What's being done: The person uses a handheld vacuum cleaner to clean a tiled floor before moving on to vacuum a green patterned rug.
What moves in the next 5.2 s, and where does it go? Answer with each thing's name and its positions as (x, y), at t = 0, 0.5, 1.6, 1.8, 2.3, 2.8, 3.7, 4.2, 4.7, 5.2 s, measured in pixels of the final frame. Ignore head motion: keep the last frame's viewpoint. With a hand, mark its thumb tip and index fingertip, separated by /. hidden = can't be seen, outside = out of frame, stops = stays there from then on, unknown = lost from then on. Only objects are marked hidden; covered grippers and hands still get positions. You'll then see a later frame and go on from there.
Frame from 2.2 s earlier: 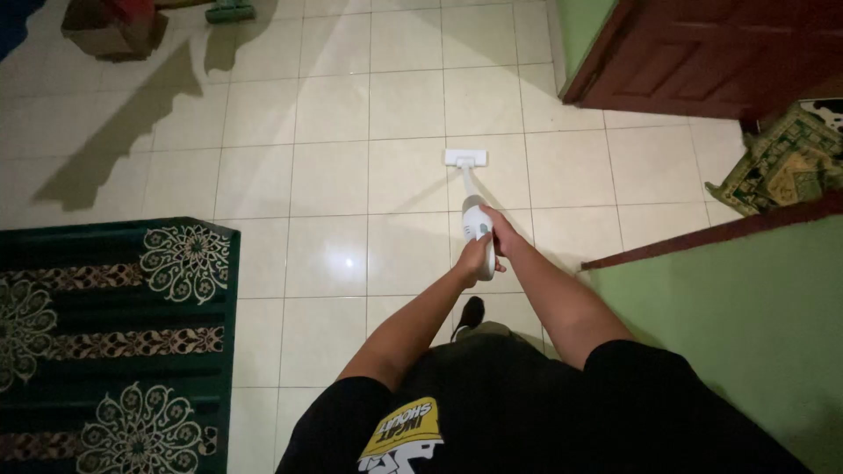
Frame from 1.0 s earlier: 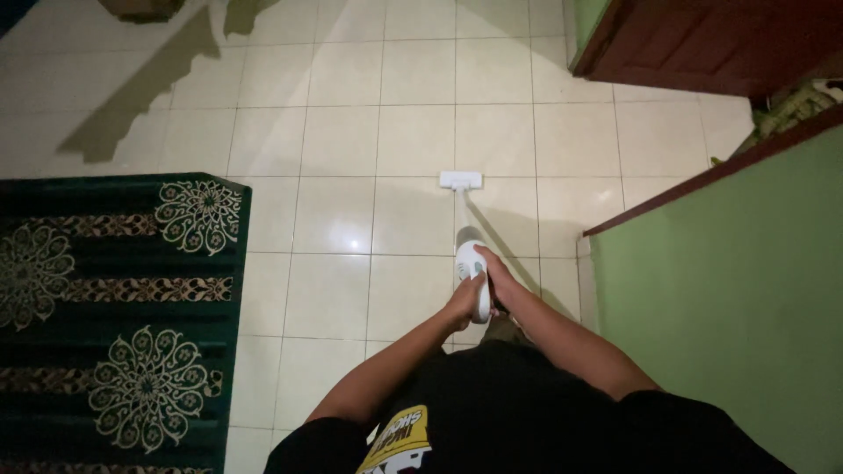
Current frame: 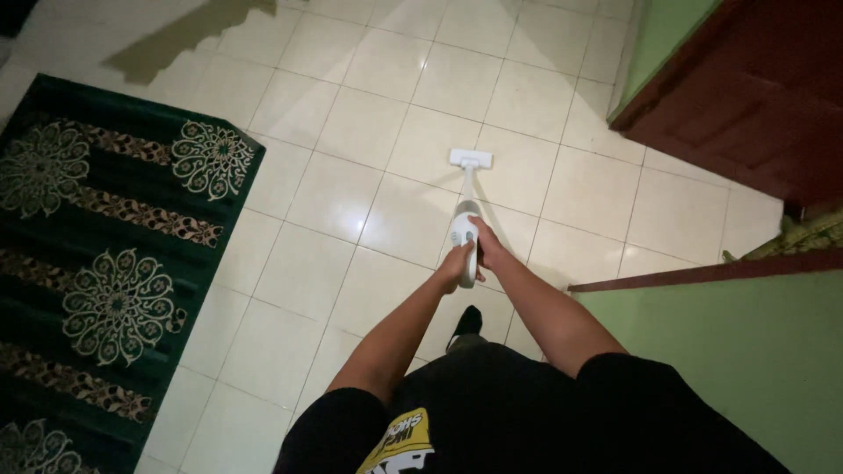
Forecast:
white handheld stick vacuum cleaner: (466, 215) (440, 261) (436, 231) (438, 209) (435, 195) (420, 251) (437, 217) (440, 201) (439, 196) (439, 209)
left hand: (470, 240)/(480, 253) (443, 292)/(457, 309) (451, 257)/(464, 267) (452, 231)/(464, 237) (446, 216)/(457, 223) (438, 278)/(449, 283) (449, 223)/(466, 224) (439, 208)/(460, 202) (439, 204)/(458, 197) (447, 228)/(461, 227)
right hand: (471, 215)/(458, 226) (443, 265)/(435, 275) (445, 232)/(435, 249) (446, 207)/(435, 221) (435, 197)/(434, 208) (427, 250)/(420, 268) (435, 205)/(437, 218) (447, 209)/(443, 168) (451, 198)/(446, 155) (453, 198)/(451, 161)

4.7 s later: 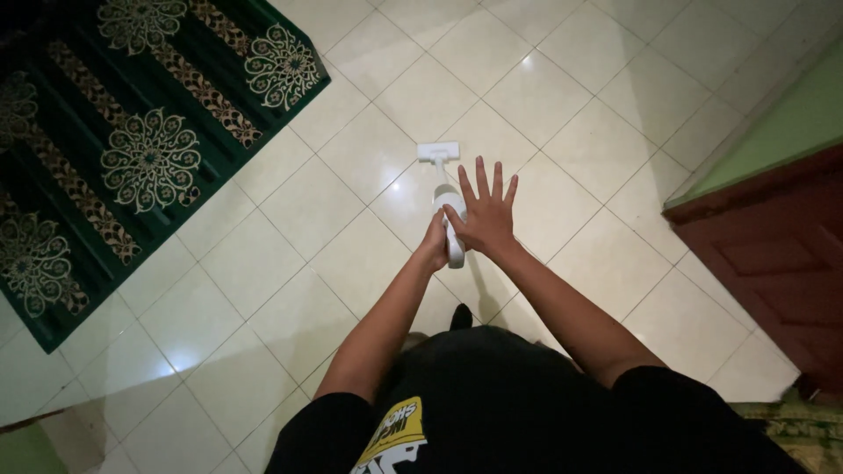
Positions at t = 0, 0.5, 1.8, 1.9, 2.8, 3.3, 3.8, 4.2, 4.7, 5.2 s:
white handheld stick vacuum cleaner: (447, 199) (443, 211) (420, 235) (416, 227) (399, 221) (355, 182) (336, 144) (345, 105) (356, 130) (350, 144)
left hand: (441, 207)/(465, 209) (440, 233)/(456, 237) (429, 255)/(449, 264) (424, 248)/(443, 254) (414, 238)/(434, 248) (367, 195)/(390, 204) (348, 154)/(367, 161) (357, 113)/(375, 121) (367, 135)/(388, 144) (361, 156)/(381, 163)
right hand: (445, 210)/(461, 166) (450, 210)/(469, 173) (425, 235)/(419, 250) (420, 227)/(416, 240) (410, 216)/(402, 234) (364, 175)/(361, 191) (341, 138)/(339, 157) (347, 98)/(346, 122) (361, 119)/(356, 143) (353, 136)/(348, 155)

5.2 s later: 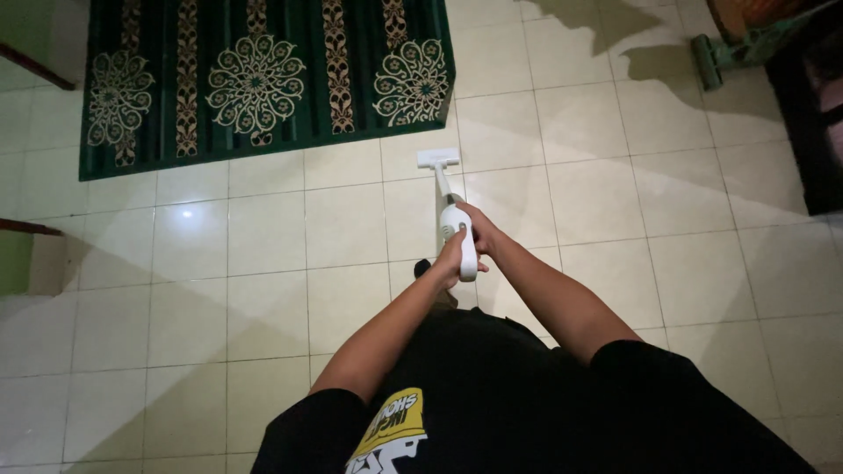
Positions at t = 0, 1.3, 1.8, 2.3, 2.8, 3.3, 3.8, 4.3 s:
white handheld stick vacuum cleaner: (452, 209) (408, 87) (408, 36) outside outside outside outside outside
left hand: (462, 226)/(479, 237) (416, 110)/(432, 121) (414, 48)/(434, 62) outside outside outside outside outside
right hand: (456, 201)/(445, 217) (412, 88)/(406, 104) (415, 32)/(407, 49) outside outside outside outside outside

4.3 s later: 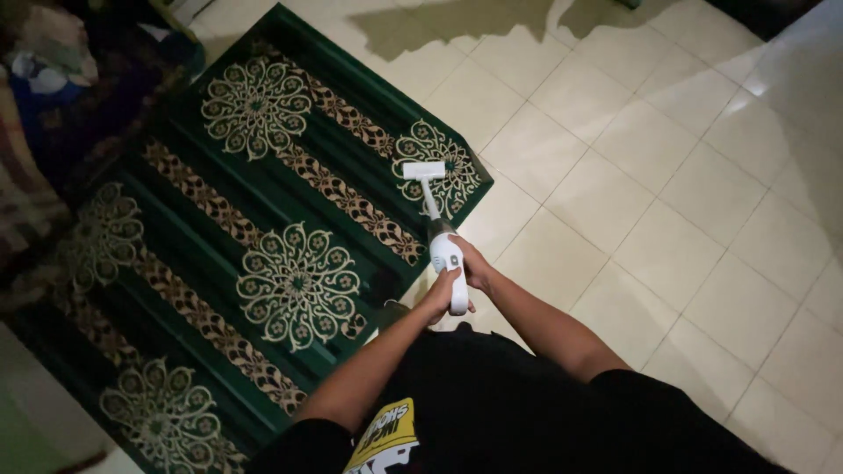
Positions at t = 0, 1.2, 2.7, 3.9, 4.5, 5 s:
white handheld stick vacuum cleaner: (441, 234) (394, 169) (384, 194) (357, 234) (412, 190) (359, 222)
left hand: (457, 267)/(463, 270) (388, 201)/(397, 206) (366, 217)/(377, 230) (338, 266)/(345, 280) (401, 212)/(408, 228) (342, 251)/(349, 264)
right hand: (451, 234)/(439, 241) (400, 174)/(386, 181) (387, 194)/(379, 197) (355, 239)/(348, 239) (419, 190)/(406, 193) (363, 226)/(353, 228)

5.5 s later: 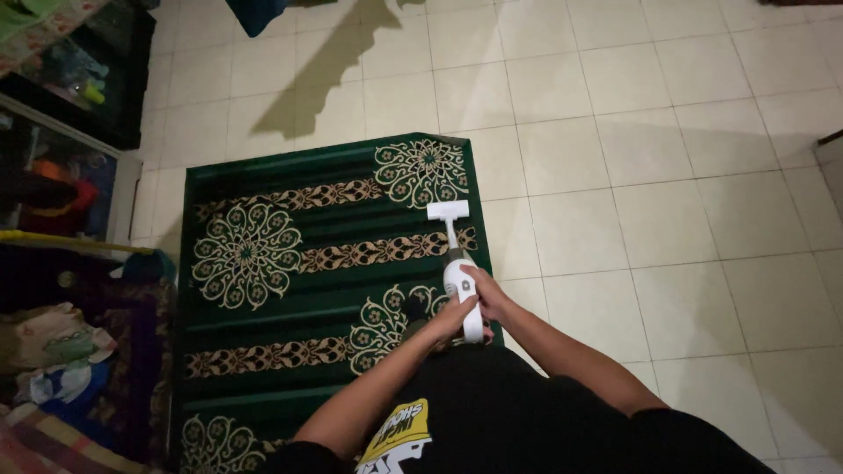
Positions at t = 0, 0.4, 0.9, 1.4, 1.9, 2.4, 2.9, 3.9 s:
white handheld stick vacuum cleaner: (458, 263) (445, 210) (451, 145) (447, 173) (451, 268) (441, 251) (445, 168) (435, 284)
left hand: (475, 295)/(481, 299) (465, 236)/(466, 233) (463, 154)/(470, 161) (459, 198)/(461, 198) (472, 307)/(477, 306) (456, 286)/(462, 285) (457, 192)/(462, 197) (467, 324)/(474, 330)
right hand: (463, 266)/(454, 272) (449, 211)/(441, 219) (450, 134)/(441, 148) (443, 177)/(440, 187) (454, 278)/(454, 277) (445, 262)/(446, 260) (446, 171)/(446, 173) (445, 296)/(444, 295)

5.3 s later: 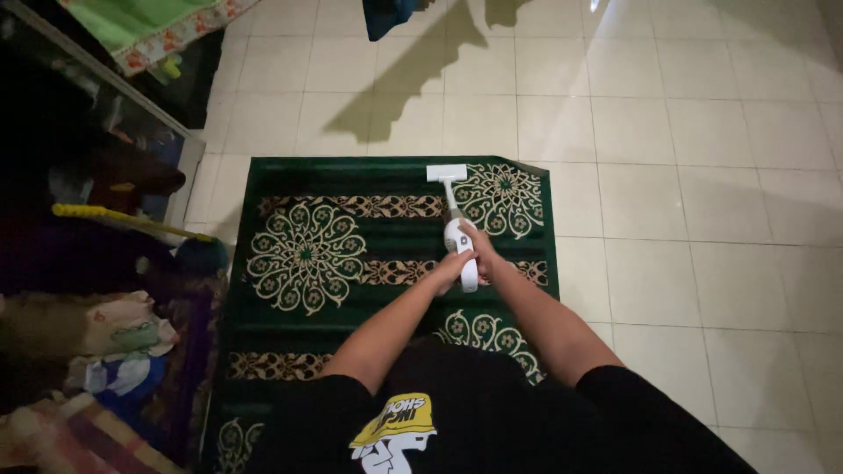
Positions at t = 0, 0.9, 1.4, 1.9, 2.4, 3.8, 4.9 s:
white handheld stick vacuum cleaner: (457, 222) (454, 302) (433, 257) (425, 219) (419, 282) (398, 230) (379, 309)
left hand: (476, 252)/(481, 261) (480, 343)/(483, 342) (457, 292)/(458, 290) (440, 244)/(447, 250) (441, 324)/(440, 313) (415, 253)/(420, 259) (403, 354)/(407, 344)
right hand: (459, 221)/(453, 232) (458, 316)/(454, 317) (436, 270)/(433, 270) (423, 225)/(418, 233) (422, 299)/(417, 303) (400, 229)/(391, 242) (387, 323)/(388, 319)

